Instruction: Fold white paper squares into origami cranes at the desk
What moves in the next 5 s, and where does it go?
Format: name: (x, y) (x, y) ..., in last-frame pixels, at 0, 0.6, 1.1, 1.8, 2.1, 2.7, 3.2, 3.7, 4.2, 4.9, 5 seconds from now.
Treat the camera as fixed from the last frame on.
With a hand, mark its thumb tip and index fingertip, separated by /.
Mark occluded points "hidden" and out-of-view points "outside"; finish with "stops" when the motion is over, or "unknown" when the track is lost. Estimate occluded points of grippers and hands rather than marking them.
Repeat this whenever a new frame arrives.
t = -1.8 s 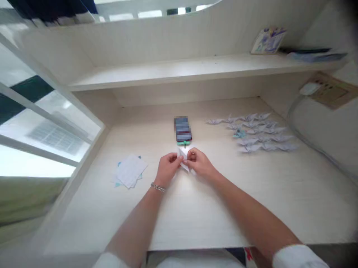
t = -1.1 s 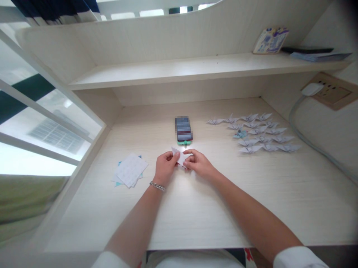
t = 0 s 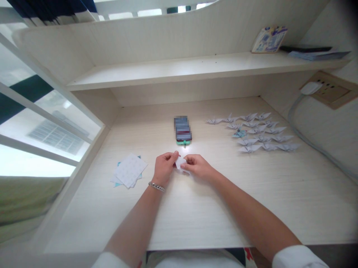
left hand: (178, 154)/(180, 157) (177, 154)/(176, 151) (175, 152)/(173, 158) (176, 153)/(178, 158) (184, 160)/(183, 155) (183, 160)/(180, 154) (181, 160)/(181, 157) (181, 158)/(181, 163) (181, 158)/(181, 159) (184, 159)/(183, 156) (184, 159)/(182, 155)
right hand: (181, 167)/(184, 168) (182, 165)/(184, 167) (181, 167)/(181, 165) (183, 161)/(183, 156) (186, 161)/(184, 157) (186, 155)/(186, 151) (185, 160)/(185, 155) (186, 165)/(179, 165) (183, 163)/(181, 162) (185, 159)/(190, 156) (185, 158)/(190, 155)

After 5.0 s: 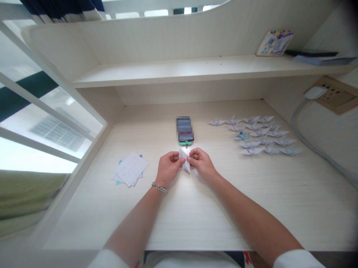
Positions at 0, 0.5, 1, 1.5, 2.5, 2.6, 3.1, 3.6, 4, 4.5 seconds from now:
left hand: (186, 159)/(184, 155) (185, 158)/(184, 161) (176, 153)/(176, 154) (180, 156)/(178, 156) (185, 159)/(183, 155) (185, 159)/(183, 155) (188, 162)/(187, 158) (190, 164)/(190, 161) stops
right hand: (187, 159)/(192, 156) (185, 163)/(187, 152) (189, 157)/(191, 153) (190, 157)/(192, 153) (190, 157)/(190, 154) (189, 158)/(189, 154) (191, 162)/(191, 159) stops

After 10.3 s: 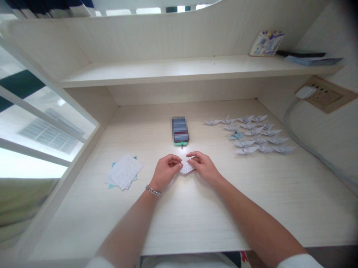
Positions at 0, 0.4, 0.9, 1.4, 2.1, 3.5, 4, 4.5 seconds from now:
partly folded white paper crane: (186, 166) (186, 168) (186, 167) (185, 169) (185, 169) (186, 166) (185, 160) (184, 157)
left hand: (183, 166)/(182, 162) (184, 166)/(184, 163) (183, 167)/(184, 162) (184, 168)/(183, 164) (183, 169)/(184, 163) (183, 165)/(182, 161) (178, 160)/(178, 157) (185, 163)/(188, 159)
right hand: (188, 162)/(187, 158) (187, 166)/(187, 160) (188, 165)/(189, 161) (189, 169)/(187, 164) (187, 167)/(188, 162) (191, 164)/(189, 159) (198, 155)/(195, 153) (187, 161)/(183, 157)

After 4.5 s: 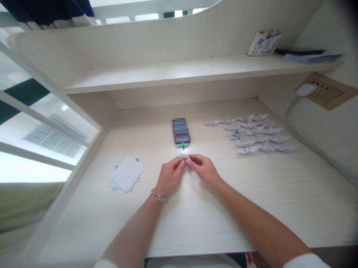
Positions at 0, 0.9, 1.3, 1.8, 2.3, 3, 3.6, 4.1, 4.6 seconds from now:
partly folded white paper crane: (185, 158) (186, 167) (187, 171) stops
left hand: (186, 164)/(190, 159) (185, 166)/(186, 165) (184, 168)/(186, 167) (186, 168)/(187, 166) (186, 168)/(186, 167) (185, 167)/(184, 164) stops
right hand: (188, 162)/(184, 158) (188, 165)/(186, 165) stops

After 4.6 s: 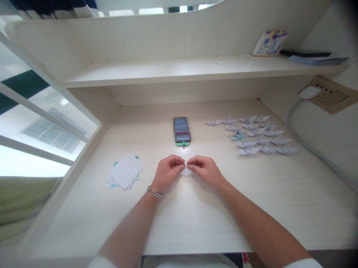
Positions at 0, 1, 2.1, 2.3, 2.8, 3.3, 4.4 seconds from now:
partly folded white paper crane: (187, 169) (186, 170) (188, 173) (188, 173) (186, 159) (186, 162) (186, 162)
left hand: (186, 166)/(185, 163) (186, 168)/(185, 166) (185, 170)/(189, 172) (182, 171)/(190, 170) (184, 162)/(183, 155) (186, 163)/(187, 161) (186, 164)/(185, 158)
right hand: (190, 166)/(187, 165) (192, 168)/(187, 168) (192, 169)/(190, 171) (193, 169)/(191, 171) (193, 159)/(192, 160) (189, 164)/(188, 163) (191, 162)/(188, 159)

